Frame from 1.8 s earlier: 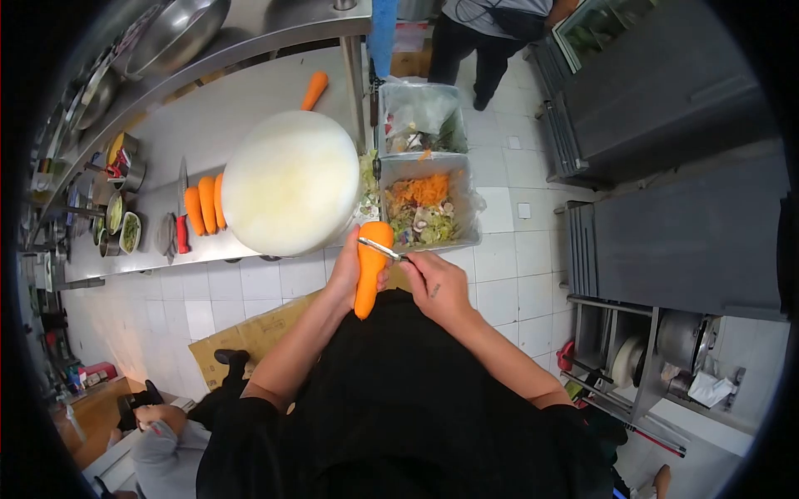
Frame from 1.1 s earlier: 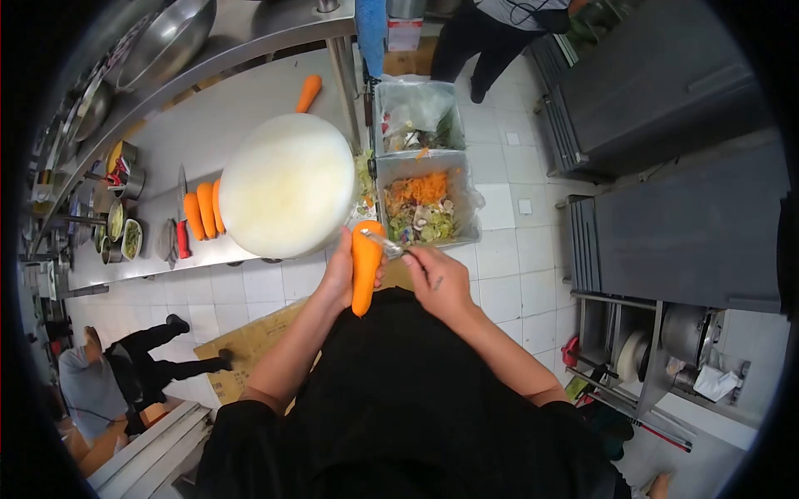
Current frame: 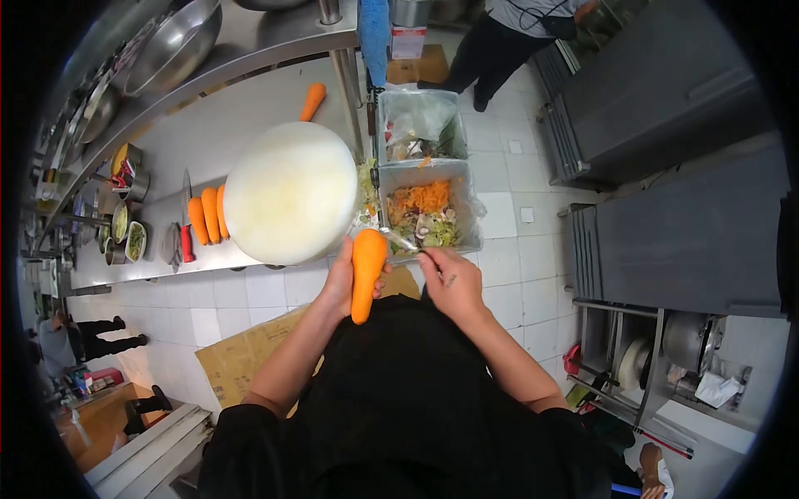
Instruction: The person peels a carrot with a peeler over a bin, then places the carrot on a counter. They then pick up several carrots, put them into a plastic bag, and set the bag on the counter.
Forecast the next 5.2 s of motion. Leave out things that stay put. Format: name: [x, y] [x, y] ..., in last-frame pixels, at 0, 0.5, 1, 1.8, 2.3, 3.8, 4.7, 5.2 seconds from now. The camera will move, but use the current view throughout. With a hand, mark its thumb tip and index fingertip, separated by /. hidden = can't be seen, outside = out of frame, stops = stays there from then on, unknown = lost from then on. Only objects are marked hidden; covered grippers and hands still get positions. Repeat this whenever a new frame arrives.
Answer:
large orange carrot: [367, 271] [382, 271] [230, 263] [207, 181] stops
large orange carrot: [312, 101] [312, 101] [312, 101] [312, 101] [310, 119] [385, 272] [363, 273] [358, 273]
metal peeler with dark handle: [407, 245] [415, 245] [471, 271] [443, 301] [450, 326] [434, 242] [398, 230] [395, 230]
left hand: [344, 235]/[384, 253] [369, 234]/[401, 263] [203, 250]/[222, 234] [219, 167]/[218, 157] [319, 98]/[319, 104] [376, 251]/[393, 253] [354, 253]/[372, 258] [346, 252]/[366, 255]
right hand: [423, 256]/[426, 251] [426, 254]/[429, 253] [478, 271]/[484, 279] [446, 305]/[448, 314] [452, 334]/[452, 341] [434, 243]/[438, 248] [408, 244]/[413, 243] [405, 241]/[408, 241]

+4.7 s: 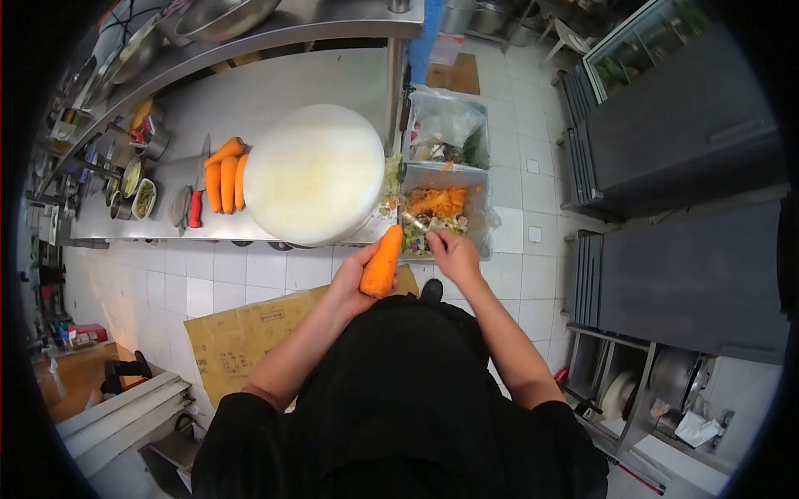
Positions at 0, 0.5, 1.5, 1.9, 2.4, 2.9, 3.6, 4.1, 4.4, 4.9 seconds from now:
metal peeler with dark handle: [421, 226] [417, 225] [389, 271] [391, 267] [384, 276] [402, 249] [389, 263] [383, 277] [398, 253] [386, 269]
left hand: [376, 241]/[393, 249] [367, 239]/[386, 245] [360, 243]/[380, 251] [360, 245]/[380, 253] [360, 244]/[379, 253] [358, 242]/[381, 253] [358, 240]/[378, 251] [359, 240]/[379, 250] [358, 242]/[379, 252] [362, 235]/[383, 246]
right hand: [429, 240]/[433, 241] [426, 238]/[428, 238] [406, 280]/[409, 277] [408, 275]/[412, 274] [400, 286]/[403, 280] [409, 259]/[413, 257] [406, 277]/[411, 273] [401, 286]/[406, 282] [411, 267]/[415, 265] [404, 280]/[408, 274]

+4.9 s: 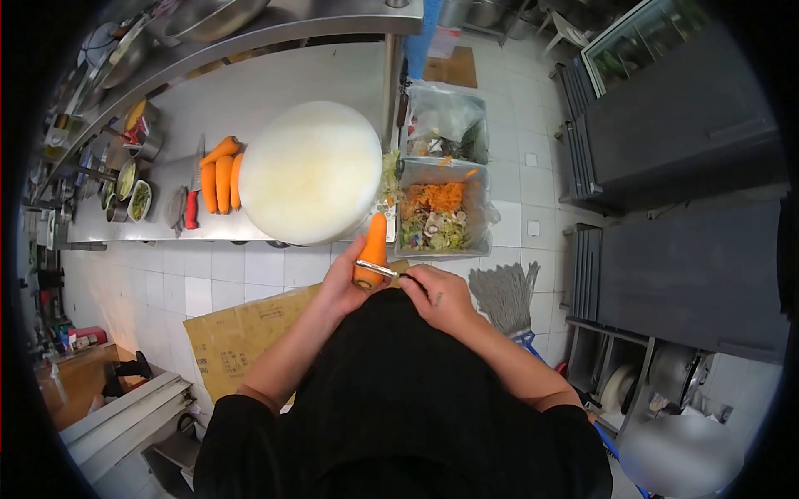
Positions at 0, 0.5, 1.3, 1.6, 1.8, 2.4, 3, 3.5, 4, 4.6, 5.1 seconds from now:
large orange carrot: [371, 253] [377, 251] [346, 227] [341, 214] [375, 250] [389, 271] [388, 265] [389, 271] [390, 272] [387, 261] [411, 266]
metal peeler with dark handle: [386, 271] [391, 252] [455, 240] [465, 255] [440, 252] [428, 240] [425, 248] [426, 242] [413, 259] [461, 250] [470, 260]
left hand: [360, 235]/[381, 246] [364, 236]/[385, 247] [338, 221]/[358, 220] [327, 197]/[322, 170] [355, 214]/[387, 222] [378, 232]/[405, 259] [369, 226]/[403, 252] [374, 233]/[405, 261] [371, 234]/[405, 260] [368, 225]/[403, 245] [399, 226]/[430, 254]
right hand: [404, 281]/[407, 275] [408, 263]/[415, 261] [459, 244]/[456, 252] [469, 258]/[466, 264] [445, 260]/[447, 257] [439, 257]/[444, 254] [438, 264]/[442, 260] [435, 261]/[440, 258] [428, 269]/[434, 263] [469, 262]/[469, 265] [469, 267]/[468, 266]

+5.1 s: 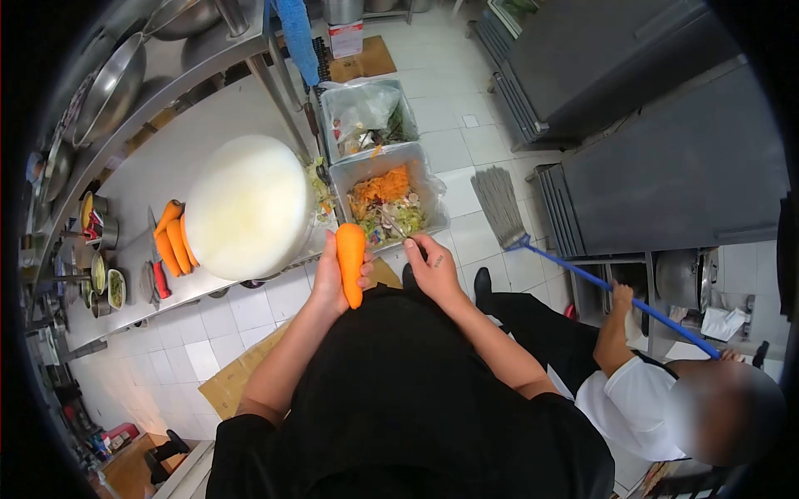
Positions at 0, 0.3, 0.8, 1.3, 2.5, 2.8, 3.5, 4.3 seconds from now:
metal peeler with dark handle: [407, 237] [385, 252] [384, 242] [389, 231] [383, 238] [377, 238] [387, 223] [386, 217]
right hand: [408, 244]/[409, 243] [401, 263]/[406, 259] [395, 251]/[400, 247] [400, 240]/[404, 239] [395, 248]/[397, 245] [391, 253]/[394, 249] [394, 235]/[399, 235] [396, 227]/[399, 227]

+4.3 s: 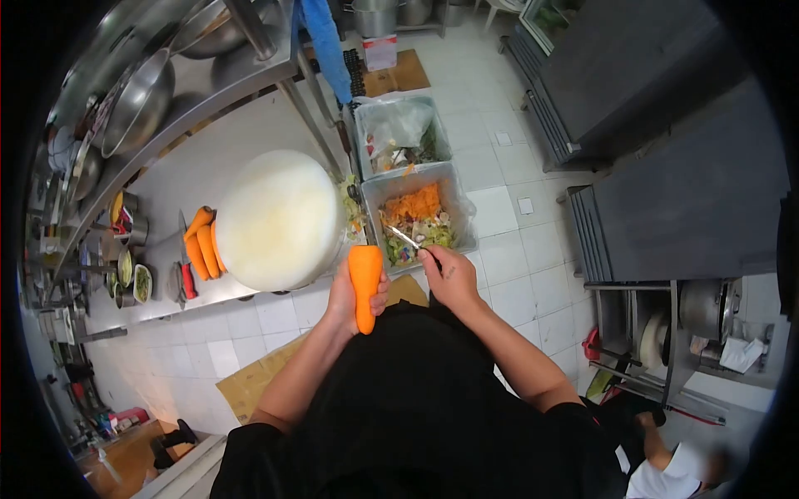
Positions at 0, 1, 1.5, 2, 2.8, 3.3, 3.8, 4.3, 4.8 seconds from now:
large orange carrot: [365, 283] [378, 288] [370, 303] [190, 212] [223, 198] stops
metal peeler with dark handle: [413, 243] [410, 265] [450, 243] [423, 296] [296, 360] [205, 380] [101, 276] hidden hidden
left hand: [351, 252]/[380, 277] [368, 255]/[397, 280] [349, 267]/[390, 295] [189, 213]/[179, 199] [238, 350]/[243, 349] [197, 373]/[207, 371] [104, 288]/[102, 279] [113, 240]/[109, 228] [219, 363]/[227, 362]
right hand: [423, 254]/[425, 254] [426, 272]/[426, 269] [454, 249]/[454, 251] [425, 305]/[423, 313] [302, 378]/[307, 369] [244, 409]/[246, 398] [251, 407]/[259, 403] [282, 473]/[286, 472] [302, 473]/[305, 470]

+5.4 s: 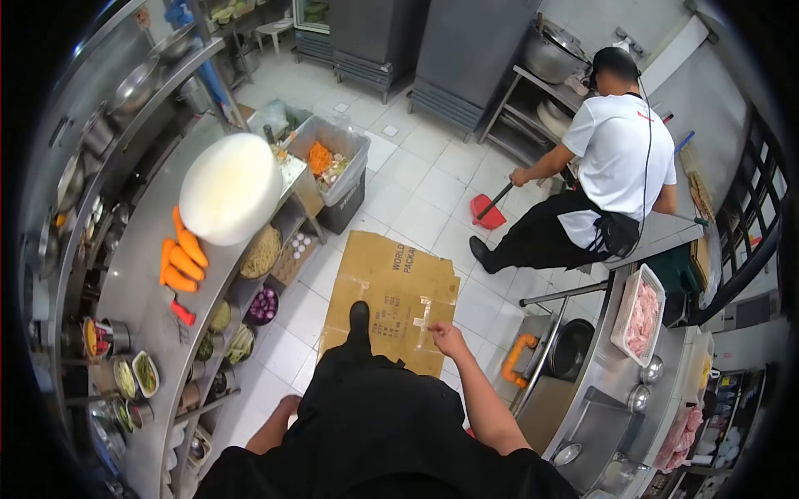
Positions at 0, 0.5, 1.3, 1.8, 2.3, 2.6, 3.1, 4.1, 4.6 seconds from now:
left hand: [303, 402]/[300, 401] [346, 206]/[352, 200] [383, 210]/[383, 215] [408, 74]/[407, 76] [422, 101]/[416, 103] [429, 89]/[423, 93] [449, 71]/[443, 76] [424, 187]/[420, 196] [448, 208]/[447, 219]
right hand: [435, 333]/[433, 331] [478, 363]/[473, 362] [490, 98]/[486, 97] [517, 56]/[513, 61] [583, 50]/[582, 53] [616, 60]/[610, 62] [613, 76]/[618, 83] [489, 66]/[489, 70] [374, 81]/[383, 80]

